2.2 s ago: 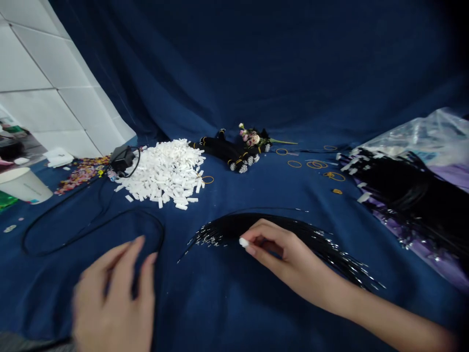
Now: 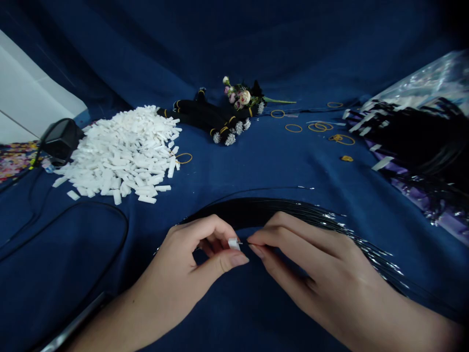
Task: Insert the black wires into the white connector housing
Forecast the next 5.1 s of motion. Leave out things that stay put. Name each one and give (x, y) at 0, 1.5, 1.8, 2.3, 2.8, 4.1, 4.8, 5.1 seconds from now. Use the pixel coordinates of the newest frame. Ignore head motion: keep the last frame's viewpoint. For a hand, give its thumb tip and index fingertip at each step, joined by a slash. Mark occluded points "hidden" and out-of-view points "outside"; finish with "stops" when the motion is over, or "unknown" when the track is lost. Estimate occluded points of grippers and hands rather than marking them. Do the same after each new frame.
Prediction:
white connector housing: (234, 244) (213, 217) (215, 217) (214, 216) (222, 226) (208, 212) (217, 222) (217, 222)
black wire with metal tips: (322, 252) (305, 207) (309, 207) (306, 203) (309, 214) hidden hidden hidden
black wire with metal tips: hidden (301, 234) (302, 235) (320, 225) (320, 224) hidden hidden hidden
left hand: (241, 248)/(241, 257) (221, 209)/(224, 214) (222, 207)/(230, 208) (222, 208)/(226, 208) (227, 219)/(236, 218) (217, 206)/(218, 203) (227, 215)/(229, 211) (227, 213)/(229, 211)
right hand: (260, 245)/(251, 250) (242, 241)/(245, 248) (239, 240)/(240, 246) (269, 219)/(261, 222) (268, 215)/(261, 219) (233, 250)/(234, 250) (230, 256)/(231, 254) (244, 250)/(244, 260)

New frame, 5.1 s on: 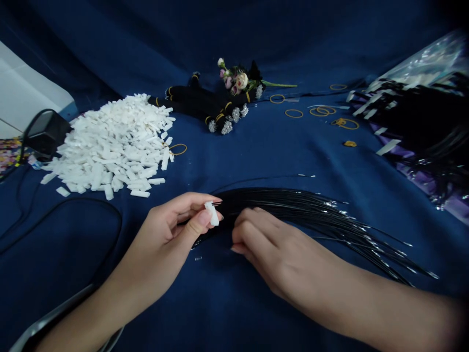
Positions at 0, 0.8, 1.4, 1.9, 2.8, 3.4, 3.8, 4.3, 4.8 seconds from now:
white connector housing: (212, 214) (214, 217) (214, 217) (218, 222) (229, 239) (226, 230) (202, 204) (204, 206) (206, 208)
black wire with metal tips: (295, 235) (318, 218) (317, 220) (318, 222) (324, 236) (324, 222) hidden hidden hidden
left hand: (222, 204)/(224, 201) (223, 210)/(227, 205) (225, 210)/(229, 206) (226, 215)/(231, 213) (237, 229)/(249, 225) (230, 220)/(235, 218) (208, 195)/(206, 189) (209, 196)/(212, 191) (209, 199)/(213, 195)
right hand: (241, 241)/(241, 251) (260, 212)/(253, 214) (259, 211)/(255, 214) (256, 219)/(253, 222) (253, 227)/(253, 239) (254, 225)/(248, 221) (238, 239)/(226, 232) (230, 249)/(231, 252) (227, 246)/(234, 250)

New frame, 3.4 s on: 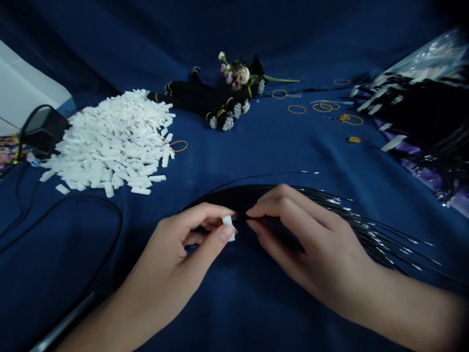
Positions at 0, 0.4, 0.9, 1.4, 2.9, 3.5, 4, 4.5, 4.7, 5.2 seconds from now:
white connector housing: (229, 228) (204, 202) (206, 203) (208, 206) (207, 204) (214, 209) (222, 218) (228, 228) (222, 218) (212, 204)
black wire with metal tips: hidden hidden hidden (299, 234) (320, 216) (316, 217) (321, 225) (335, 242) (335, 225) hidden
left hand: (233, 218)/(238, 216) (210, 192)/(208, 186) (212, 194)/(214, 189) (212, 197)/(215, 192) (209, 195)/(213, 188) (217, 203)/(220, 196) (228, 211)/(232, 206) (236, 218)/(238, 210) (230, 208)/(230, 201) (220, 203)/(219, 194)
right hand: (258, 223)/(252, 219) (241, 237)/(229, 229) (233, 247)/(234, 250) (230, 243)/(237, 247) (264, 217)/(255, 218) (265, 216)/(261, 219) (259, 225)/(256, 227) (251, 236)/(244, 244) (259, 237)/(247, 237) (239, 241)/(240, 248)

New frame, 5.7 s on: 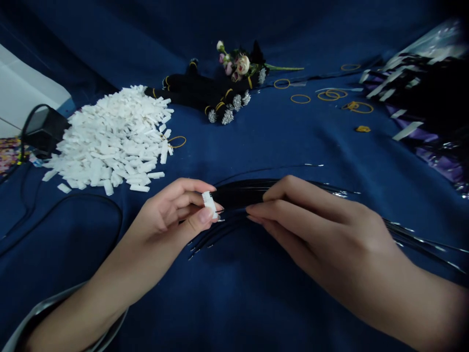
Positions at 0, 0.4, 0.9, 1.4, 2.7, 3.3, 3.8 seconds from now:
white connector housing: (210, 205) (211, 206) (217, 215) (206, 200) (216, 210) (218, 211) (213, 212)
black wire with metal tips: (319, 213) (320, 212) (323, 218) (317, 202) hidden hidden hidden
black wire with metal tips: hidden hidden hidden hidden (318, 220) (331, 220) (340, 208)
left hand: (219, 203)/(217, 190) (221, 205)/(217, 191) (227, 213)/(226, 200) (220, 200)/(214, 185) (228, 210)/(227, 195) (225, 211)/(226, 196) (214, 215)/(223, 202)
right hand: (267, 217)/(254, 220) (263, 212)/(249, 213) (263, 226)/(247, 229) (249, 246)/(235, 242) (259, 217)/(248, 225) (250, 219)/(238, 224) (246, 221)/(233, 221)

